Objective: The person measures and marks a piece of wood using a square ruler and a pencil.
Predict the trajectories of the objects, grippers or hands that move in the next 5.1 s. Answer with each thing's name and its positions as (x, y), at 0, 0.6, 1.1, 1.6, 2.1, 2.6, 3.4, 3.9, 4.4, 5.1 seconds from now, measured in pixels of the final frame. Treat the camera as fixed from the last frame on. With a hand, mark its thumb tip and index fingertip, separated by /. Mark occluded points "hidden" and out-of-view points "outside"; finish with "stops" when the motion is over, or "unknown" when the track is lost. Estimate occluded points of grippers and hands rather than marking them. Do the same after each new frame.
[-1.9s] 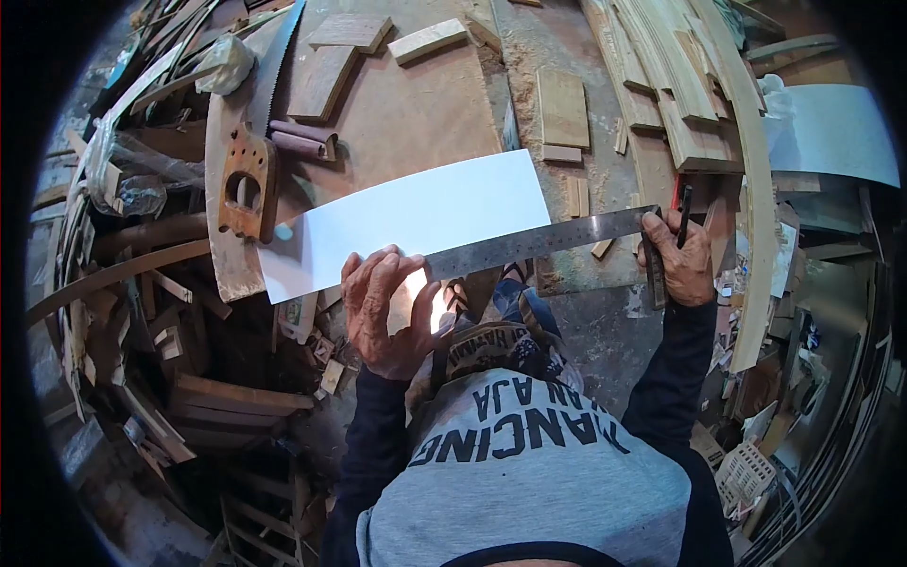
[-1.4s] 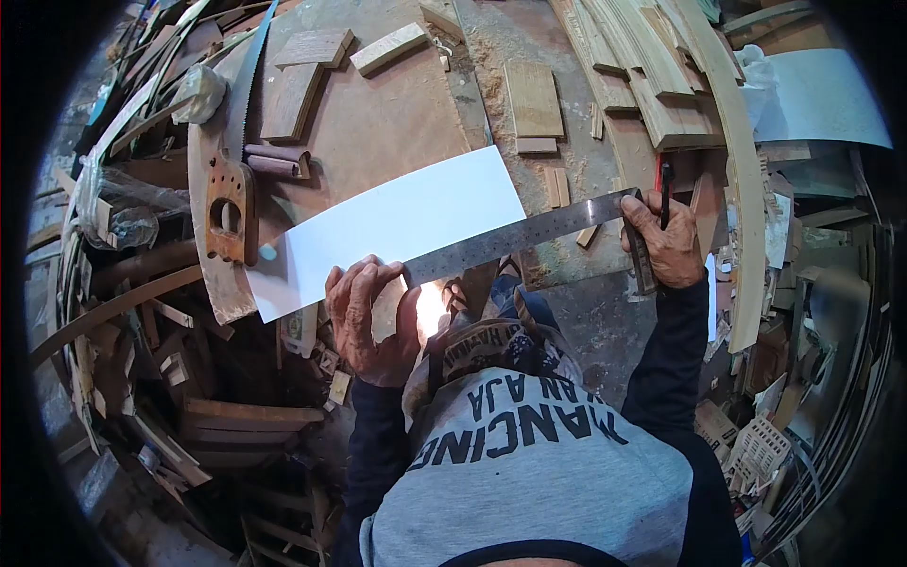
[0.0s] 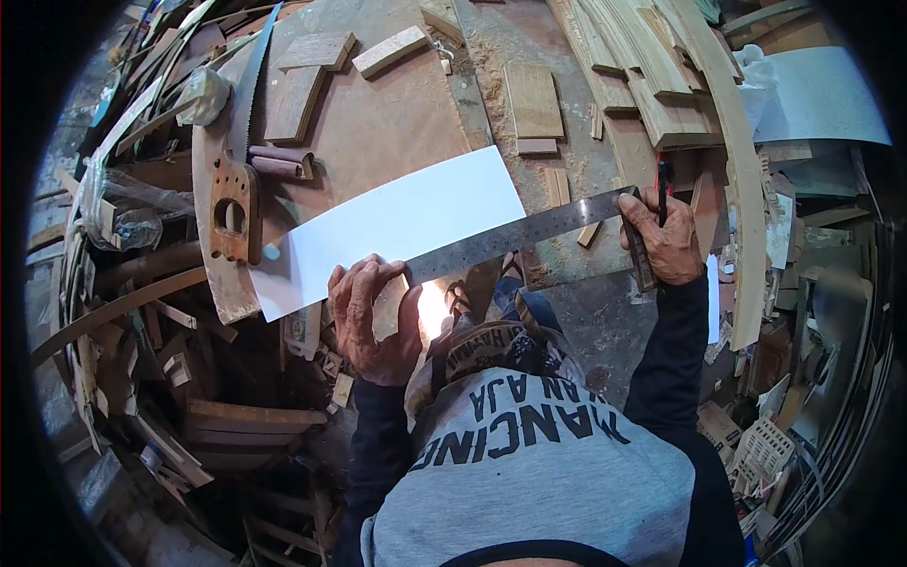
metal try square: (550, 224) (548, 222) (533, 171) (519, 161) (524, 160) (521, 159) (517, 160) (522, 157) (523, 163) (525, 181)
black pen: (662, 197) (666, 194) (668, 151) (657, 133) (651, 135) (650, 132) (649, 130) (648, 128) (650, 136) (654, 153)
right hand: (620, 199)/(631, 220) (626, 194)/(626, 216) (628, 147)/(621, 169) (612, 135)/(610, 156) (606, 137)/(609, 161) (604, 134)/(607, 158) (606, 133)/(605, 147) (603, 133)/(608, 156) (606, 141)/(608, 160) (610, 157)/(613, 177)

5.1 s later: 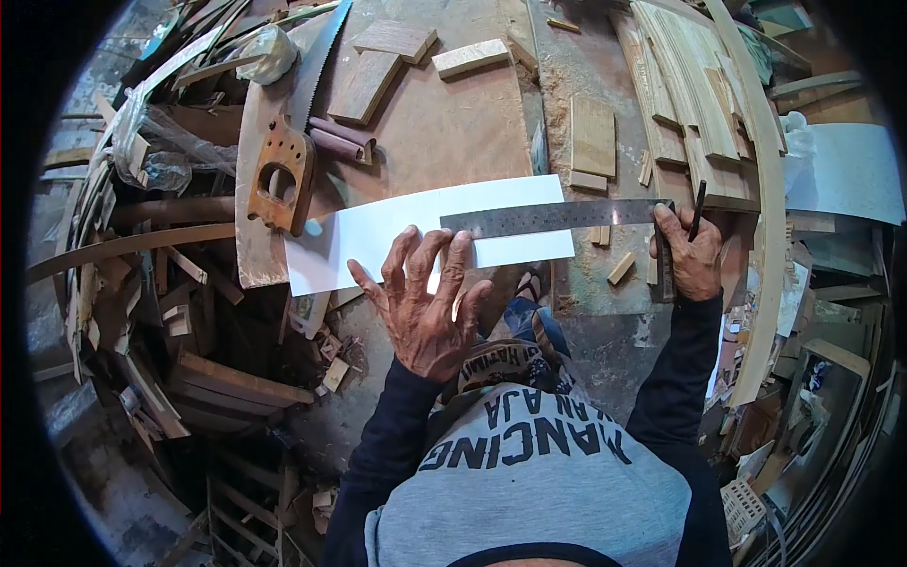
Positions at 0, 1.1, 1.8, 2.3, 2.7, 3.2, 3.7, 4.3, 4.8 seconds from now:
metal try square: (578, 214) (577, 233) (577, 243) (578, 241) (579, 242) (569, 242) (569, 242) (576, 241) (584, 241)
black pen: (697, 211) (697, 229) (698, 240) stops
left hand: (476, 286)/(466, 241) (468, 296)/(464, 262) (475, 305)/(465, 271) (473, 304)/(465, 269) (471, 303)/(465, 269) (467, 304)/(466, 270) (461, 302)/(463, 267) (465, 310)/(471, 262) (472, 304)/(474, 265)
right hand: (657, 207)/(655, 226) (657, 224)/(656, 245) (656, 232)/(657, 255) (655, 233)/(656, 256) (655, 233)/(655, 256) (659, 232)/(653, 248) (659, 230)/(653, 251) stops

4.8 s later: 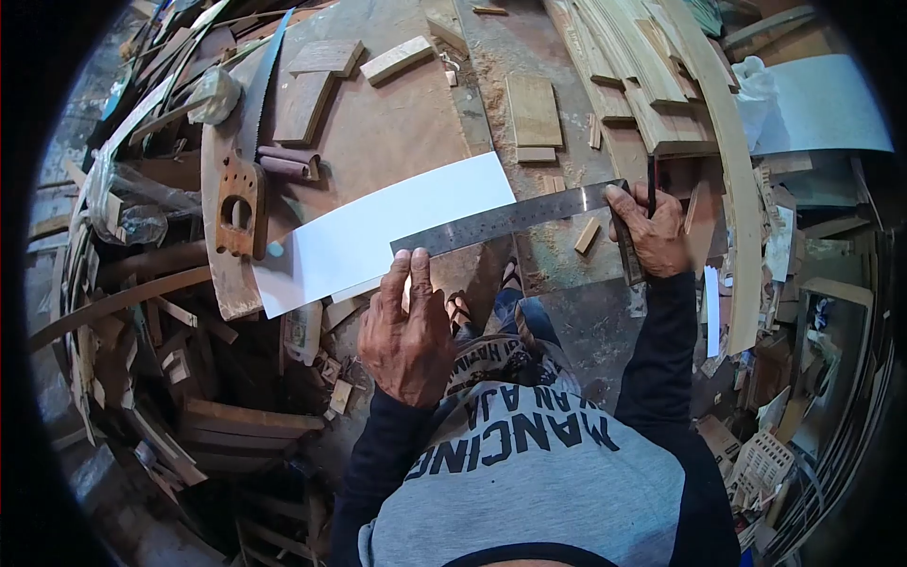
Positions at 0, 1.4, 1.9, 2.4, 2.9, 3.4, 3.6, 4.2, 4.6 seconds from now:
metal try square: (533, 211) (510, 217) (509, 218) (510, 219) (492, 226) (487, 229) (470, 235) (427, 254) (459, 238)
black pen: (652, 189) (649, 192) (648, 188) (646, 188) (675, 187) (602, 128) (407, 168) (354, 217) (413, 175)
left hand: (431, 294)/(423, 255) (424, 302)/(410, 255) (430, 309)/(405, 250) (427, 308)/(413, 252) (423, 310)/(410, 253) (427, 312)/(408, 254) (423, 307)/(402, 257) (430, 311)/(409, 271) (426, 311)/(406, 264)
right hand: (609, 190)/(617, 212) (609, 185)/(614, 209) (610, 184)/(611, 203) (612, 184)/(611, 205) (651, 165)/(645, 189) (590, 102)/(563, 120) (379, 199)/(387, 188) (346, 252)/(354, 240) (357, 201)/(359, 197)

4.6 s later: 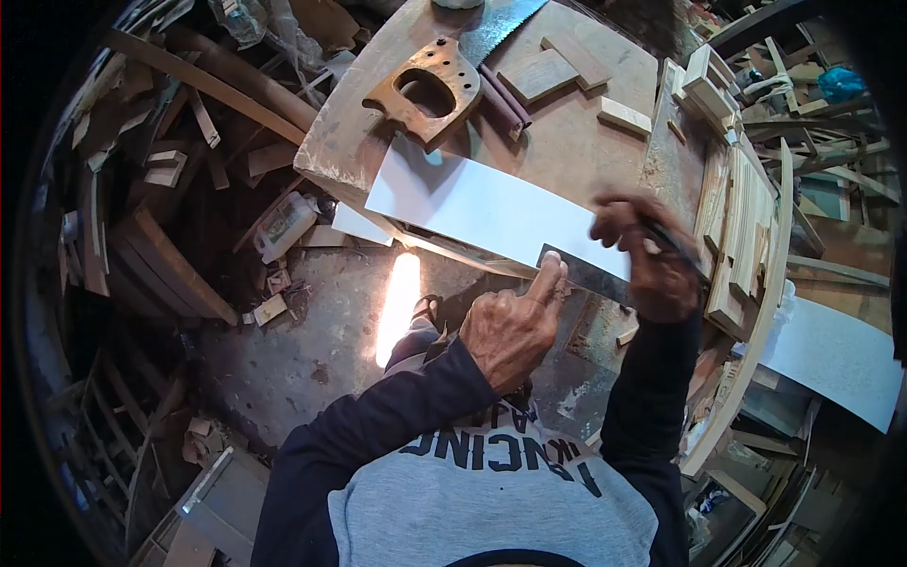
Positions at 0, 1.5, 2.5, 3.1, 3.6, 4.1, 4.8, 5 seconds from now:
metal try square: (609, 286) (579, 296) (519, 280) stops
black pen: (666, 241) (572, 408) (522, 374) stops
left hand: (533, 316)/(551, 271) (515, 253)/(527, 184) (522, 254)/(556, 210) stops
right hand: (610, 214)/(602, 208) (572, 356)/(552, 357) (506, 327)/(480, 323) stops

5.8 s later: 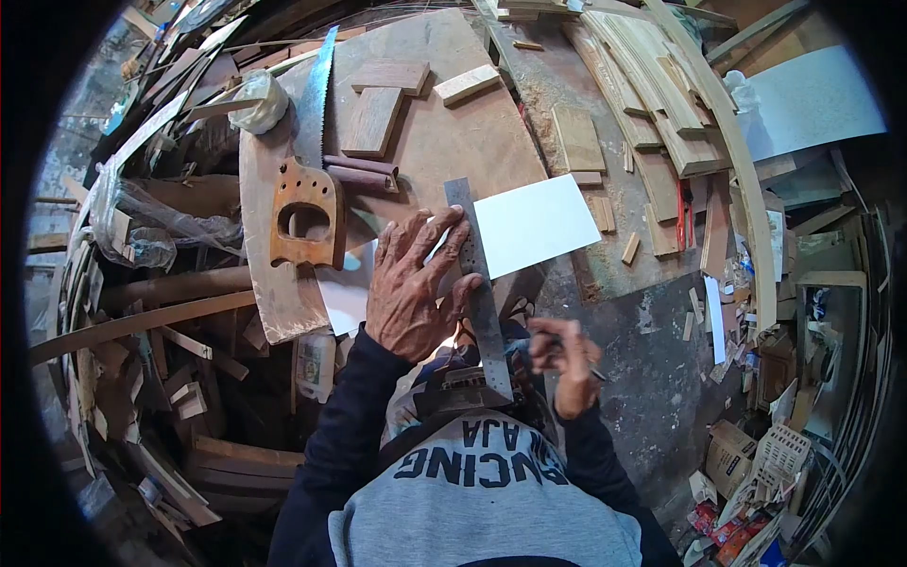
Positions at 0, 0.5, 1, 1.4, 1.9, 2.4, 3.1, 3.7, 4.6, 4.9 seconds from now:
black pen: (564, 356) (623, 267) (545, 221) (535, 219) (532, 227) (554, 261) (543, 207) (529, 199) (531, 211) (541, 295)
right hand: (568, 326)/(539, 320) (596, 263)/(591, 243) (511, 219)/(512, 208) (503, 217)/(504, 208) (502, 226)/(503, 220) (523, 268)/(525, 265) (512, 212)/(514, 214) (499, 202)/(503, 198) (500, 219)/(504, 214) (521, 291)/(523, 287)

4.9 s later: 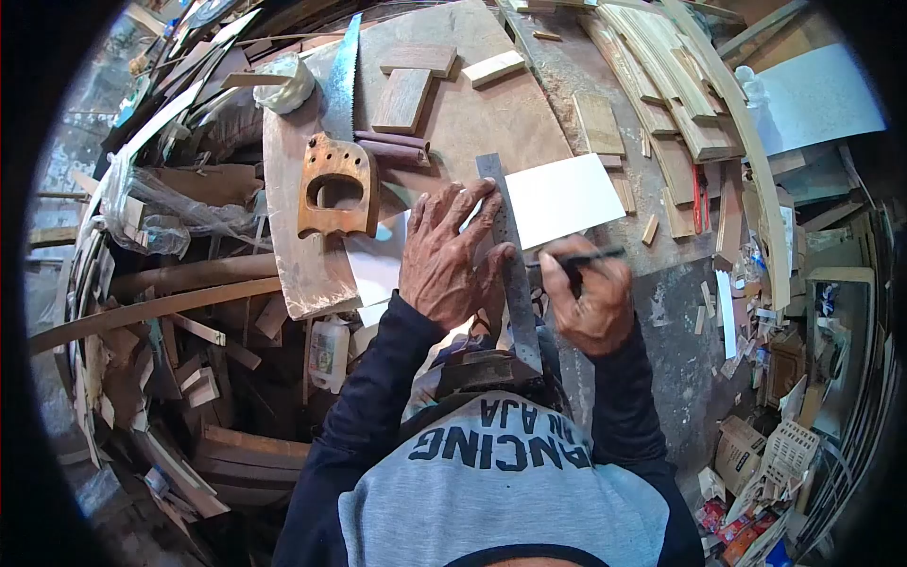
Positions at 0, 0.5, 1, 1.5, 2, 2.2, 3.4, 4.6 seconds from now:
metal try square: (514, 278) (516, 279) (618, 251) (674, 205) (614, 194) (602, 193) (615, 238) (616, 227)
black pen: (575, 259) (559, 355) (638, 369) (716, 307) (695, 274) (691, 268) (695, 208) (700, 197)
left hand: (505, 248)/(499, 196) (508, 249)/(498, 199) (511, 259)/(475, 176) (505, 265)/(467, 171) (502, 284)/(476, 215) (498, 287)/(478, 233) (521, 280)/(533, 283) (531, 264)/(550, 262)
right hand: (556, 256)/(557, 253) (525, 346)/(529, 340) (617, 339)/(613, 344) (702, 273)/(693, 287) (667, 243)/(663, 258) (658, 241)/(656, 255) (666, 207)/(670, 210) (676, 194)/(679, 200)

